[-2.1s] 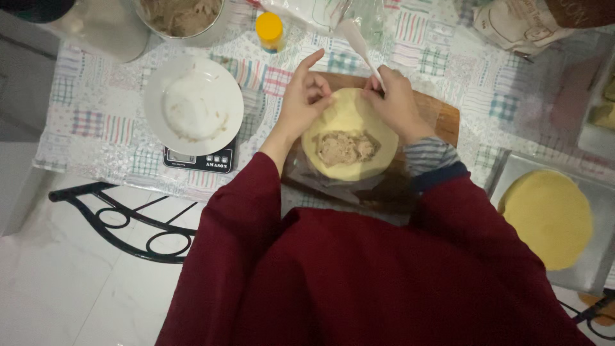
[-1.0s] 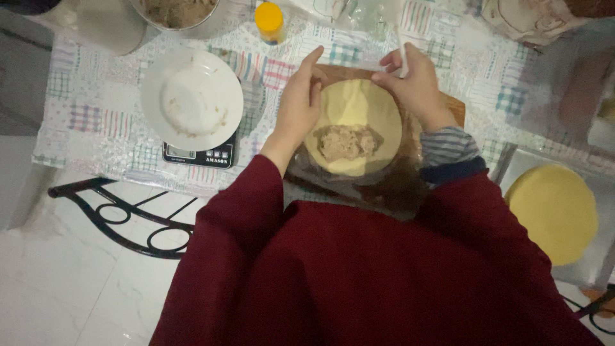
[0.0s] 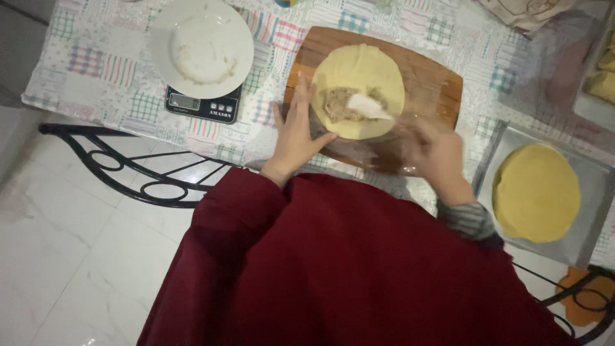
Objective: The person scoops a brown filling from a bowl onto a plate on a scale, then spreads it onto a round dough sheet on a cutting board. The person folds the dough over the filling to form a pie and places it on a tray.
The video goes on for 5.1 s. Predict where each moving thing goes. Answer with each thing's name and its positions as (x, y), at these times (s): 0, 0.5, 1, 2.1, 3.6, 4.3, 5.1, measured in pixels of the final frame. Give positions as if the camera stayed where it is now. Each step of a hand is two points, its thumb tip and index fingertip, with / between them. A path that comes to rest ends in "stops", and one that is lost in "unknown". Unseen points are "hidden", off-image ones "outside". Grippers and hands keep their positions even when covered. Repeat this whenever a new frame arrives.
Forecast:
small white spatula: (375, 111) (378, 122) (370, 110) (381, 114) (353, 106) (358, 97) (360, 115)
right hand: (403, 130)/(401, 121) (405, 134)/(399, 128) (389, 130)/(386, 118) (407, 128)/(403, 122) (377, 116)/(373, 105) (380, 104)/(376, 101) (385, 125)/(381, 118)

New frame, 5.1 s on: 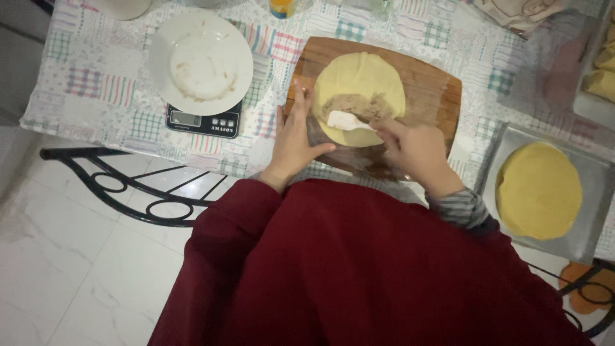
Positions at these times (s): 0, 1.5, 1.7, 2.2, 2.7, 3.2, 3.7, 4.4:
small white spatula: (355, 124) (397, 101) (385, 97) (370, 100) (361, 104) (383, 111) (414, 114) (415, 112)
right hand: (380, 134)/(376, 127) (423, 114)/(416, 106) (408, 106)/(403, 97) (398, 105)/(393, 99) (389, 110)/(383, 103) (412, 119)/(405, 110) (444, 122)/(441, 117) (443, 128)/(439, 119)

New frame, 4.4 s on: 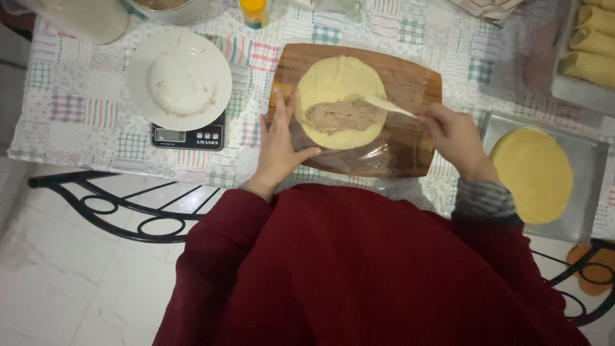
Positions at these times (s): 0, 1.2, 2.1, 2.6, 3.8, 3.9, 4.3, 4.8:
small white spatula: (394, 108) (352, 121) (332, 127) (327, 128) (328, 128) (321, 126) (327, 115) (328, 126)
right hand: (422, 121)/(418, 113) (364, 160)/(366, 139) (360, 147)/(354, 135) (350, 141)/(346, 130) (350, 149)/(349, 140) (342, 146)/(342, 138) (347, 134)/(350, 128) (346, 150)/(347, 139)

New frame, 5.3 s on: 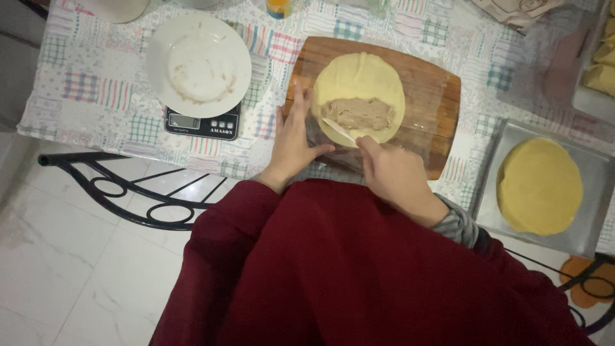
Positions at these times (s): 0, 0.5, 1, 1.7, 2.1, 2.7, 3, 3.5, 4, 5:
small white spatula: (344, 134) (344, 114) (349, 109) (391, 126) (402, 132) (458, 96) (457, 85) (472, 83) (399, 123) (377, 111)
round yellow dough sheet: (358, 99) (358, 99) (358, 99) (358, 99) (358, 99) (358, 99) (363, 107) (375, 104) (383, 100) (383, 100)
clear plastic sheet: (367, 111) (367, 111) (367, 111) (367, 111) (367, 111) (367, 111) (373, 117) (382, 115) (389, 111) (389, 111)
portion of brown filling: (357, 113) (358, 114) (357, 114) (355, 112) (360, 120) (369, 123) (367, 123) (378, 120) (389, 116) (388, 117)
left hand: (335, 149)/(295, 83) (335, 150)/(295, 83) (334, 150)/(293, 83) (334, 147)/(293, 83) (335, 151)/(299, 84) (341, 154)/(307, 83) (342, 156)/(308, 81) (355, 153)/(333, 84) (351, 148)/(329, 87) (351, 147)/(321, 84)
right hand: (364, 153)/(362, 143) (359, 133)/(359, 124) (363, 130)/(365, 123) (405, 159)/(406, 149) (427, 168)/(426, 157) (440, 125)/(453, 131) (430, 117)/(444, 116) (452, 111)/(461, 114) (423, 144)/(422, 144) (391, 124)/(397, 125)

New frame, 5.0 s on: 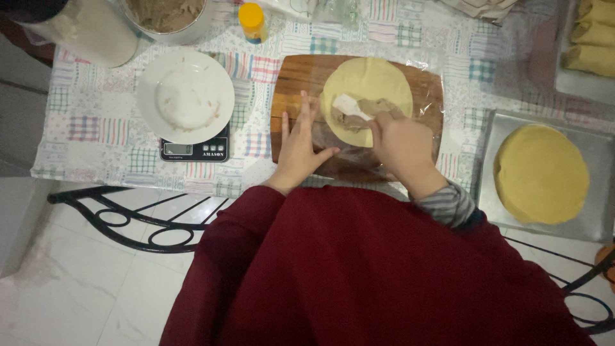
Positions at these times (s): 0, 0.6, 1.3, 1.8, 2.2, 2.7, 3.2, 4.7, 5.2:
small white spatula: (357, 111) (365, 134) (376, 125) (379, 88) (367, 93) (370, 98) (380, 97) (407, 97) (398, 100)
left hand: (339, 149)/(300, 93) (340, 148)/(302, 92) (340, 149)/(301, 91) (344, 147)/(306, 90) (335, 85)/(309, 42) (336, 67)/(339, 42) (336, 69)/(341, 45) (343, 73)/(352, 48) (342, 73)/(349, 47)
right hand: (372, 122)/(379, 122) (382, 154)/(382, 146) (397, 148)/(396, 137) (399, 99)/(400, 88) (395, 96)/(395, 89) (397, 103)/(392, 97) (404, 97)/(403, 92) (432, 100)/(428, 97) (424, 104)/(415, 101)

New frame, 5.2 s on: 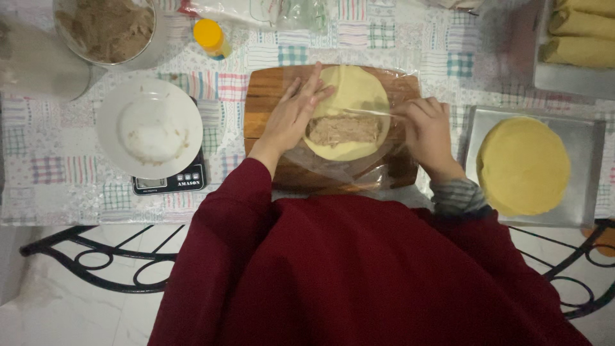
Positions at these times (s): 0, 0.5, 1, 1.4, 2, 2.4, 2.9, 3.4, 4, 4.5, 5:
small white spatula: (377, 113) (358, 109) (343, 121) (343, 145) (363, 148) (356, 148) (397, 144) (409, 121) (379, 116) (366, 113) (343, 133)
left hand: (313, 94)/(319, 63) (312, 95)/(319, 62) (310, 92)/(322, 61) (317, 134)/(293, 67) (336, 162)/(291, 103) stops
right hand: (404, 117)/(394, 114) (387, 113)/(378, 108) (381, 122)/(365, 116) (372, 151)/(367, 146) (397, 155)/(386, 149) (387, 153)/(380, 149) (427, 149)/(421, 146) (433, 128)/(432, 128) (407, 117)/(403, 116) (390, 114)/(386, 112) (373, 147)/(367, 139)

